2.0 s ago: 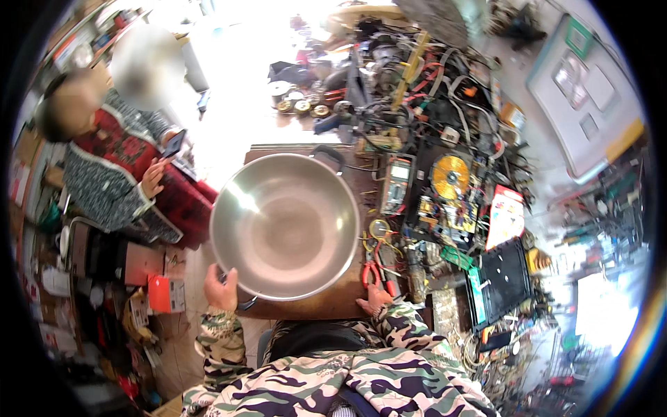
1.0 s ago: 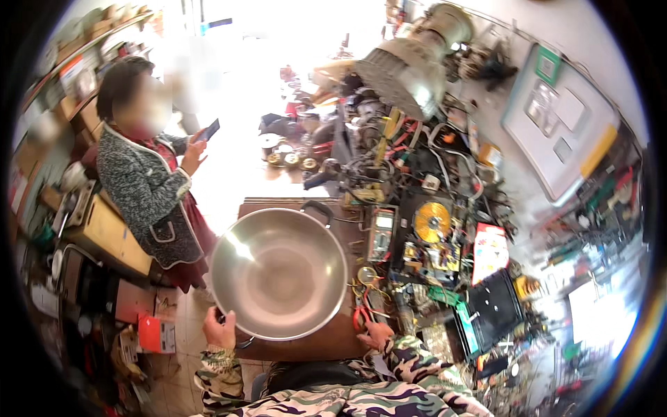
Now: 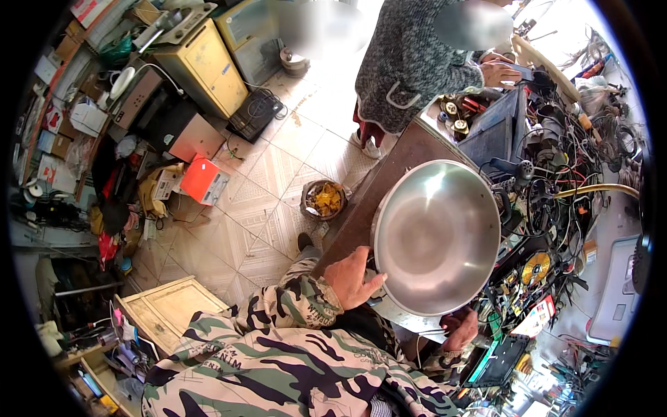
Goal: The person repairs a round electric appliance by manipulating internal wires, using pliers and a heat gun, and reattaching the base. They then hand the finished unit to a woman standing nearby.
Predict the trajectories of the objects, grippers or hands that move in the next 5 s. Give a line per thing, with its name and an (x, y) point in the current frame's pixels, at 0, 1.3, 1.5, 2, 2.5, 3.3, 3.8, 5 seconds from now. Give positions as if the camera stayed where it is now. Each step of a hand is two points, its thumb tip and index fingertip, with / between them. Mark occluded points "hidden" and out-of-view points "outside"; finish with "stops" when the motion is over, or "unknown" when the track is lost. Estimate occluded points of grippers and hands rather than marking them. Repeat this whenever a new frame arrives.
round steel electric pan: (437, 238) (428, 233) (432, 235) (429, 240) (429, 240) (422, 229) (419, 224) (429, 232)
left hand: (383, 277)/(368, 254) (345, 260)/(346, 240) (361, 254)/(352, 215) (368, 257)/(362, 215) (365, 254)/(360, 214) (360, 231)/(357, 215) (356, 226)/(352, 213) (367, 235)/(365, 216)
right hand: (474, 313)/(465, 305) (431, 294)/(442, 295) (433, 295)/(444, 296) (436, 305)/(444, 306) (434, 304)/(443, 304) (437, 313)/(445, 306) (427, 326)/(432, 320) (416, 319)/(422, 315)

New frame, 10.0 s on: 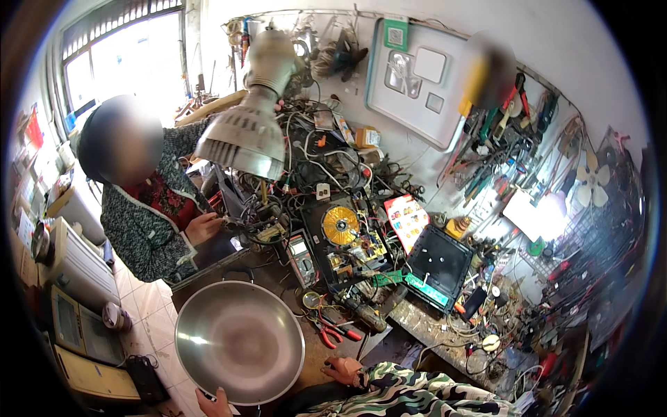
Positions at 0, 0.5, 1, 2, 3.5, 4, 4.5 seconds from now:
round steel electric pan: (240, 342) (227, 346) (207, 352) (221, 358) (232, 353) stops
worn electric drill: (367, 315) (367, 315) (367, 315) (360, 319) (332, 309) stops
left hand: (220, 385)/(207, 382) (210, 391)/(189, 381) (195, 394)/(175, 388) (208, 400)/(199, 398) (215, 397)/(204, 395) stops
right hand: (322, 370)/(326, 363) (348, 370)/(352, 364) (401, 348)/(405, 346) (384, 304)/(392, 304) (357, 316)/(364, 315) (345, 350)/(350, 345) (346, 346)/(347, 341)

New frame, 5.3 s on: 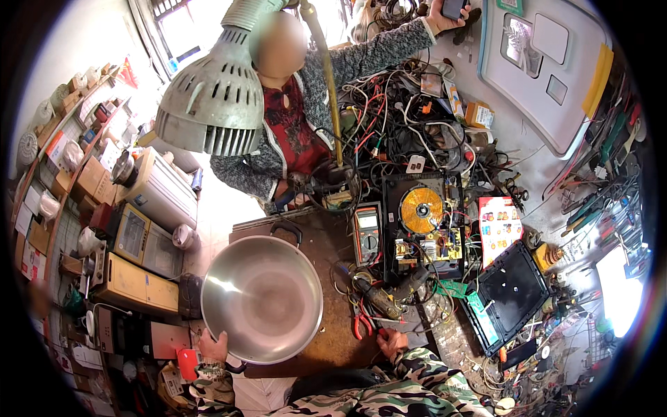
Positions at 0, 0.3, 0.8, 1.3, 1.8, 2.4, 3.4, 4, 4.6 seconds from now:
left hand: (222, 333)/(216, 328) (222, 333)/(216, 329) (223, 332)/(217, 327) (223, 333)/(217, 328) (228, 332)/(221, 328) (228, 331)/(219, 328) (235, 334)/(222, 321) (240, 338)/(223, 322) (243, 338)/(225, 322)
right hand: (377, 338)/(382, 333) (377, 338)/(382, 334) (378, 337)/(383, 333) (378, 336)/(384, 332) (381, 335)/(388, 334) (384, 334)/(393, 335) (322, 305)/(336, 292) (332, 308)/(343, 296) (331, 308)/(342, 297)

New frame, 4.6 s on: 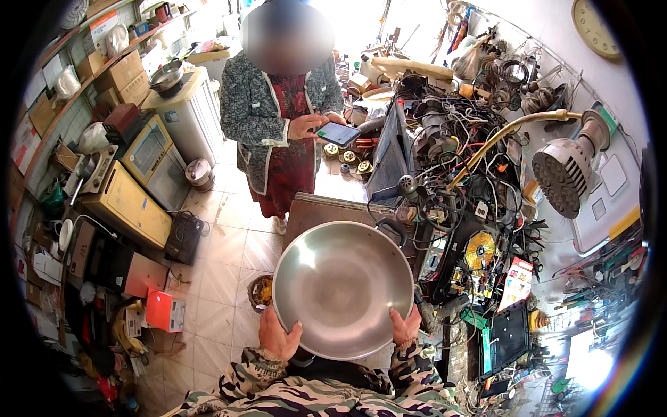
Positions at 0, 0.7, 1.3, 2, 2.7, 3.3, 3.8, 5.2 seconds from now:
round steel electric pan: (343, 290) (340, 289) (337, 290) (330, 285) (338, 288) stops
left hand: (298, 325)/(280, 302) (288, 318)/(274, 300) (281, 321)/(265, 311) (262, 314)/(256, 305) (282, 319)/(271, 313) (282, 321)/(271, 315) (282, 321)/(270, 314) (301, 326)/(278, 313)
right hand: (391, 310)/(400, 302) (386, 308)/(395, 298) (384, 310)/(395, 293) (370, 308)/(389, 297) (385, 306)/(394, 292) (385, 308)/(395, 294) (385, 308)/(394, 295) (395, 307)/(402, 292)

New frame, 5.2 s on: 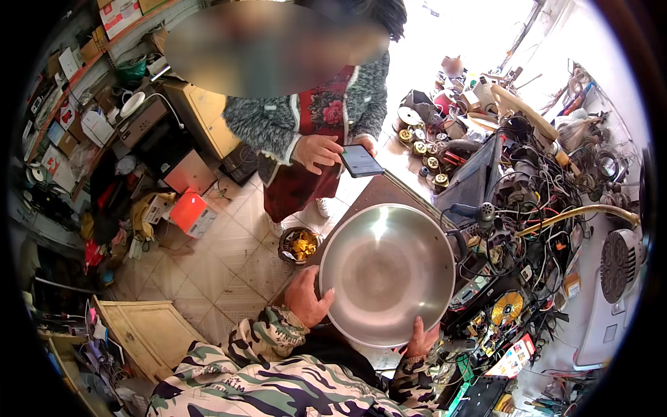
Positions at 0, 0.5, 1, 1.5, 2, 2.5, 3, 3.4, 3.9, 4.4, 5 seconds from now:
round steel electric pan: (387, 275) (388, 279) (389, 278) (388, 280) (391, 286) (391, 288) (389, 281) stops
left hand: (331, 290)/(317, 267) (332, 294)/(319, 267) (333, 297)/(322, 266) (332, 298)/(322, 269) (332, 195)/(332, 160) (334, 179)/(336, 152) (345, 264)/(337, 229) stops

